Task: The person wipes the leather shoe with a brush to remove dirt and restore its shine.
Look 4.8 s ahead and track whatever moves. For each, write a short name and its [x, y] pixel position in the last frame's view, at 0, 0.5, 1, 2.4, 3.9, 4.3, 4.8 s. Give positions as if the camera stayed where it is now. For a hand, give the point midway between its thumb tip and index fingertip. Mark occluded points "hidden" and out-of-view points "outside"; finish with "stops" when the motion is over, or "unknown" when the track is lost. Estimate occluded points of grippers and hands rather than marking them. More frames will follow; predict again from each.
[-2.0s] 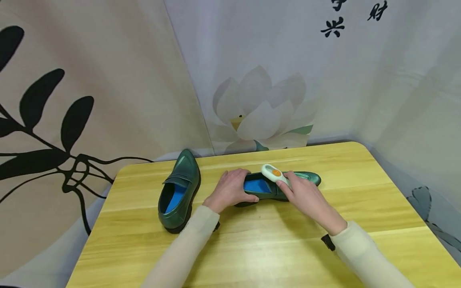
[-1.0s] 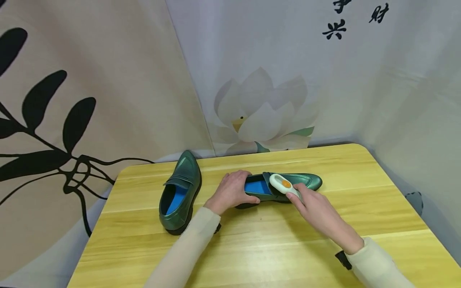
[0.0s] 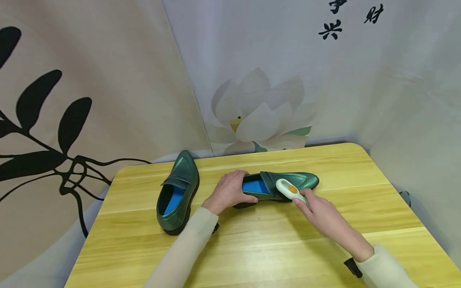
green leather loafer: [275, 187] [275, 187] [275, 186] [275, 186] [272, 176] stops
white and orange shoe brush: [296, 194] [302, 192] [310, 186] [313, 186] [311, 167] [290, 167] [290, 169]
right hand: [291, 196] [299, 193] [306, 187] [309, 189] [307, 170] [288, 169] [289, 170]

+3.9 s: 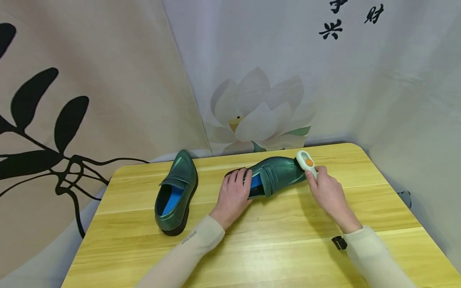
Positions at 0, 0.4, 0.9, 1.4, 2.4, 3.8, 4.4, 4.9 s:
white and orange shoe brush: [310, 167] [289, 167] [290, 169] [315, 171] [290, 154] [324, 166] [317, 164] [331, 180]
right hand: [307, 170] [287, 169] [288, 171] [311, 172] [287, 156] [320, 163] [314, 163] [322, 180]

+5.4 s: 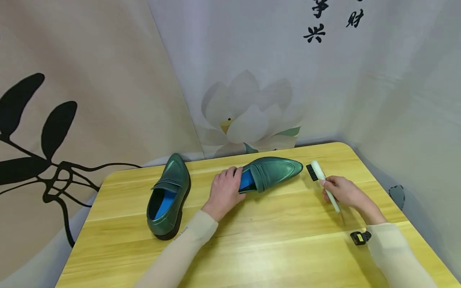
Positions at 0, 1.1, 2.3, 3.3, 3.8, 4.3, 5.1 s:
white and orange shoe brush: [324, 183] [301, 178] [314, 171] [272, 178] [297, 181] [310, 173] [312, 168]
right hand: [316, 184] [295, 181] [308, 173] [268, 181] [291, 187] [305, 177] [309, 170]

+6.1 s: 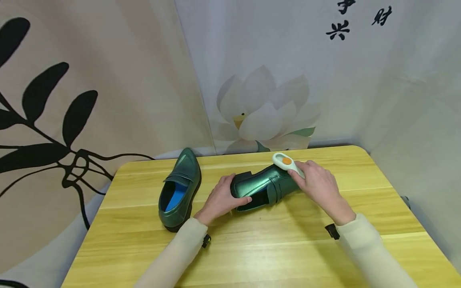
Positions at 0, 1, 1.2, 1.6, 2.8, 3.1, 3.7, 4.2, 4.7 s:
white and orange shoe brush: [291, 166] [285, 172] [275, 179] [279, 179] [274, 181] [266, 178] [266, 176] [265, 175] [269, 175]
right hand: [285, 168] [281, 174] [273, 180] [276, 182] [269, 184] [264, 180] [263, 176] [262, 176] [267, 175]

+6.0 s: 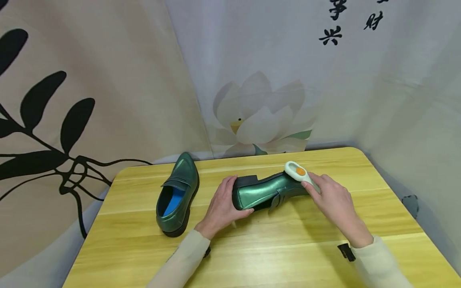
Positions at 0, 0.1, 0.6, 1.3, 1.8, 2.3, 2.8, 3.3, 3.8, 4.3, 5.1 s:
white and orange shoe brush: [304, 177] [314, 178] [317, 180] [324, 182] [322, 181] [283, 179] [326, 179] [291, 175] [272, 182] [282, 171] [305, 168]
right hand: [301, 180] [311, 181] [313, 183] [320, 185] [317, 185] [281, 181] [319, 181] [286, 177] [267, 183] [280, 173] [303, 169]

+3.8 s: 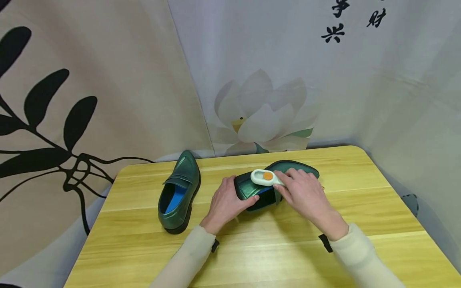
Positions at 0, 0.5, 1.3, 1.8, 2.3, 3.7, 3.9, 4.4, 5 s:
green leather loafer: [274, 185] [275, 185] [274, 183] [272, 181] [265, 180] [264, 179] [264, 179] [265, 176] [225, 161]
white and orange shoe brush: [273, 180] [283, 169] [306, 167] [333, 170] [335, 171] [328, 174] [327, 174] [328, 171] [320, 171]
left hand: [242, 186] [242, 186] [242, 186] [240, 187] [237, 187] [263, 178] [262, 178] [260, 175] [216, 169]
right hand: [269, 181] [281, 171] [304, 168] [329, 171] [330, 172] [324, 175] [323, 176] [324, 174] [317, 175]

